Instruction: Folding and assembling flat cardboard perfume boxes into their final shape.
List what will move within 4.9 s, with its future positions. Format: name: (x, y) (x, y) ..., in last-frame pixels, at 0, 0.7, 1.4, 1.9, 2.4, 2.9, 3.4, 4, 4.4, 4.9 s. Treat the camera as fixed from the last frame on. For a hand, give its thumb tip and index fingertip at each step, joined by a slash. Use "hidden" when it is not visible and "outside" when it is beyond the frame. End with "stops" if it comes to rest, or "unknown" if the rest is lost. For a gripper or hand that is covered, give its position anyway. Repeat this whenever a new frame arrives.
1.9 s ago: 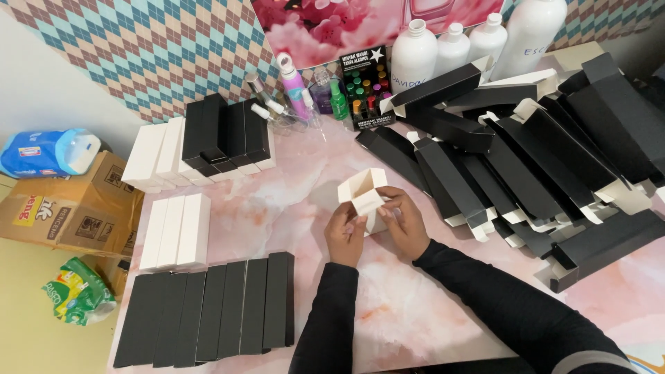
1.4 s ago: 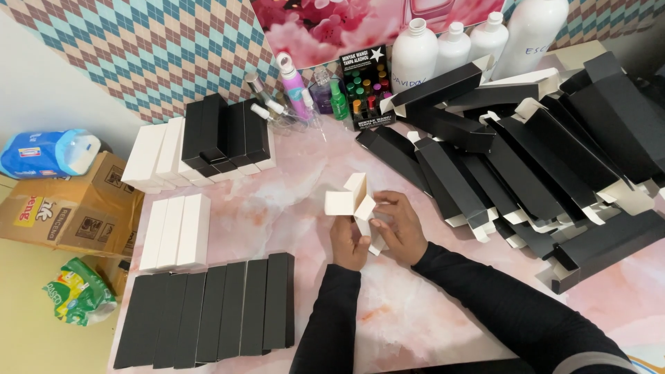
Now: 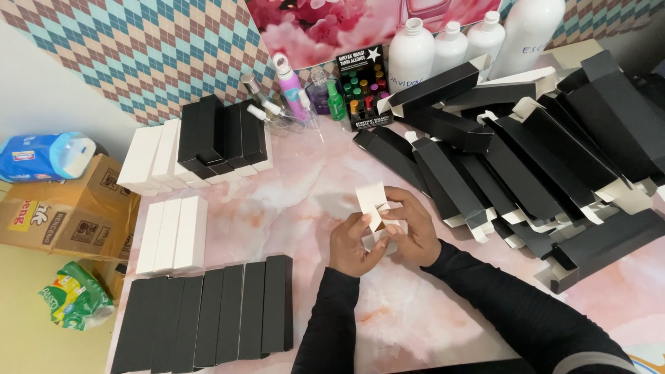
white cardboard perfume box: (375, 216) (376, 225) (371, 208) (341, 207) (370, 210) (387, 213) (377, 213) (374, 224) (373, 219) (376, 228)
left hand: (386, 241)/(371, 210) (378, 237)/(359, 214) (365, 220)/(340, 203) (341, 215)/(326, 193) (376, 225)/(360, 203) (391, 238)/(375, 212) (385, 230)/(366, 199) (373, 243)/(363, 217) (375, 244)/(368, 221) (380, 244)/(371, 221)
right hand: (389, 224)/(383, 217) (385, 223)/(379, 218) (385, 224)/(387, 217) (361, 234)/(364, 203) (381, 220)/(384, 194) (391, 212)/(379, 184) (373, 220)/(370, 204) (376, 236)/(372, 214) (379, 238)/(375, 221) (372, 243)/(373, 220)

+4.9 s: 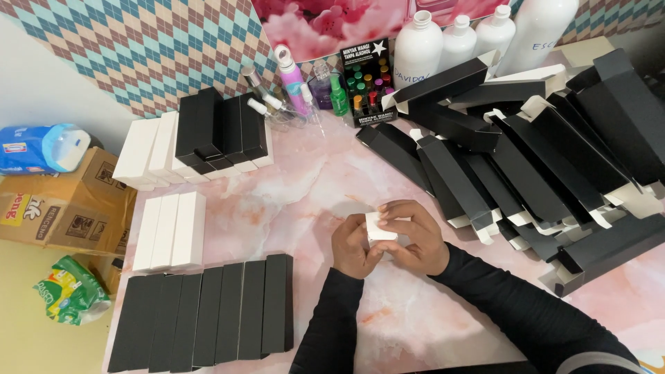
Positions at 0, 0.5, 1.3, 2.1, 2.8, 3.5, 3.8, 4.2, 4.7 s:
white cardboard perfume box: (380, 229) (379, 228) (373, 214) (388, 214) stops
left hand: (384, 245)/(375, 221) (379, 246)/(366, 225) (358, 206)/(353, 190) (399, 263)/(372, 196) (403, 268)/(386, 199) (401, 263)/(381, 204) (402, 261)/(384, 195) (403, 258)/(379, 196) (404, 258)/(377, 199)
right hand: (377, 245)/(378, 221) (387, 238)/(380, 230) (372, 215)/(374, 187) (393, 182)/(396, 168) (397, 178)/(397, 169) (389, 184)/(394, 165) (397, 177)/(397, 166) (378, 202)/(388, 165) (389, 183)/(393, 164)

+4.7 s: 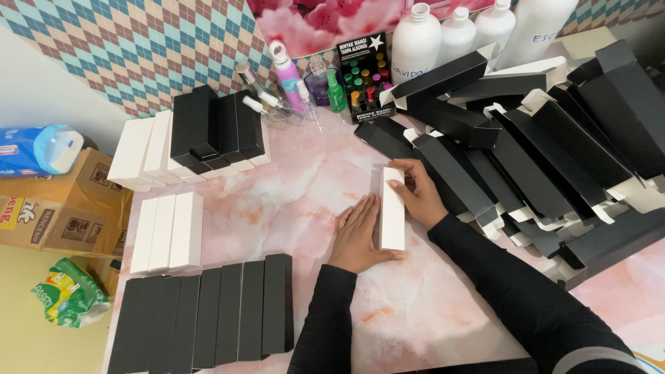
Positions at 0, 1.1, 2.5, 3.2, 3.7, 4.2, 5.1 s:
white cardboard perfume box: (392, 209) (393, 209) (390, 203) (370, 188) (369, 188) (368, 185) (350, 187)
left hand: (407, 258)/(378, 197) (407, 258)/(379, 195) (404, 252)/(380, 194) (385, 233)/(359, 182) (386, 231)/(360, 183) (388, 226)/(359, 177) (373, 230)/(333, 185)
right hand: (390, 181)/(394, 162) (393, 178)/(392, 164) (390, 179)/(395, 160) (372, 222)/(369, 182) (371, 218)/(368, 183) (375, 208)/(374, 176) (364, 209)/(361, 178)

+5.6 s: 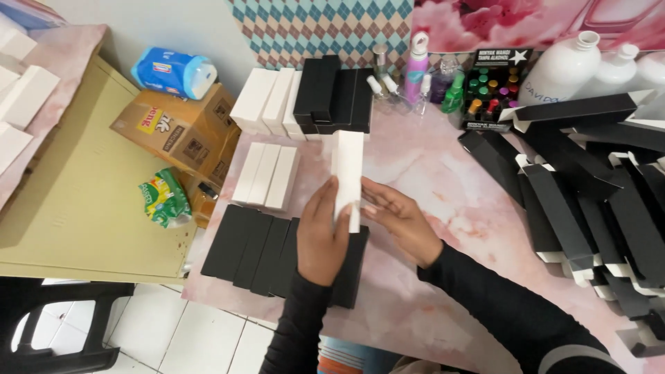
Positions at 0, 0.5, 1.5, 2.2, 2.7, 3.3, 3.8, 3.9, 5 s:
white cardboard perfume box: (348, 180) (309, 175) (300, 174) (298, 186) stops
left hand: (348, 207)/(335, 180) (316, 200)/(302, 181) (303, 200)/(297, 184) (420, 258)/(413, 231) (494, 304)/(505, 274) (500, 302)/(509, 273) outside outside outside
right hand: (365, 211)/(362, 178) (317, 182)/(315, 179) (300, 182)/(297, 182) (390, 272)/(396, 264) (493, 308)/(492, 297) (503, 302)/(503, 299) outside outside outside

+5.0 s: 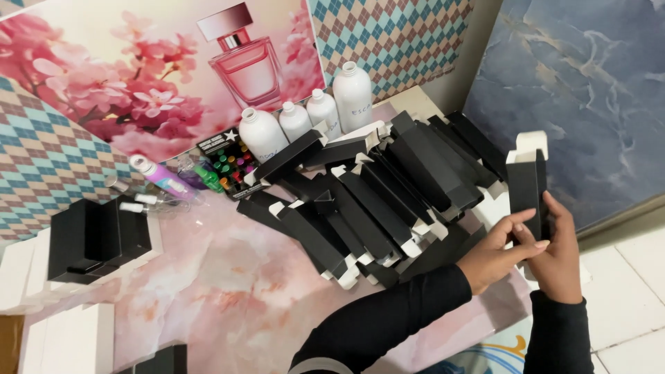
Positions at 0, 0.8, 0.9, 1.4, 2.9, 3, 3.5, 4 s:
flat black cardboard perfume box: (528, 201) (284, 296) (280, 307) stops
left hand: (543, 243)/(534, 212) (271, 309)/(254, 282) (264, 315)/(246, 286) (270, 312)/(259, 290) (278, 314)/(268, 289) stops
right hand: (520, 228)/(548, 195) (283, 326)/(280, 280) (279, 332)/(279, 286) (273, 327)/(275, 295) (287, 280)/(294, 280) (288, 282)/(295, 282) (292, 293)/(298, 294) (295, 307)/(302, 306)

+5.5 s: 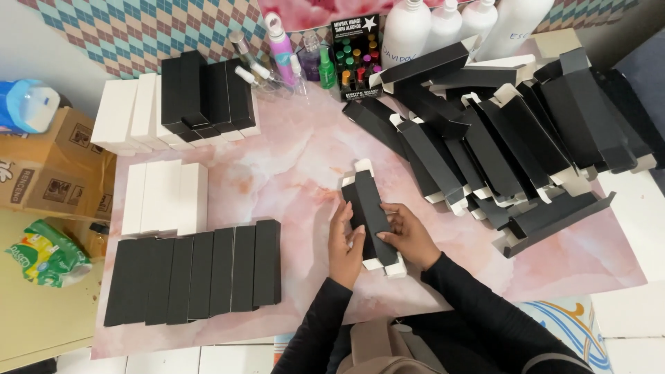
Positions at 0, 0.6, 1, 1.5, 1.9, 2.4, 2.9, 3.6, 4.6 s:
left hand: (360, 230)/(347, 202) (365, 212)/(349, 191) (370, 212)/(363, 197) (370, 213)/(366, 192) (369, 214)/(365, 193) (369, 213)/(365, 191) (370, 212)/(364, 191) (370, 213)/(361, 193) (375, 231)/(369, 209)
right hand: (380, 236)/(382, 205) (390, 232)/(380, 227) (389, 221)/(388, 215) (382, 188)/(383, 186) (378, 187)/(383, 187) (381, 202)/(385, 204) (387, 232)/(390, 233) (391, 269)/(396, 268) (383, 231)/(379, 222)

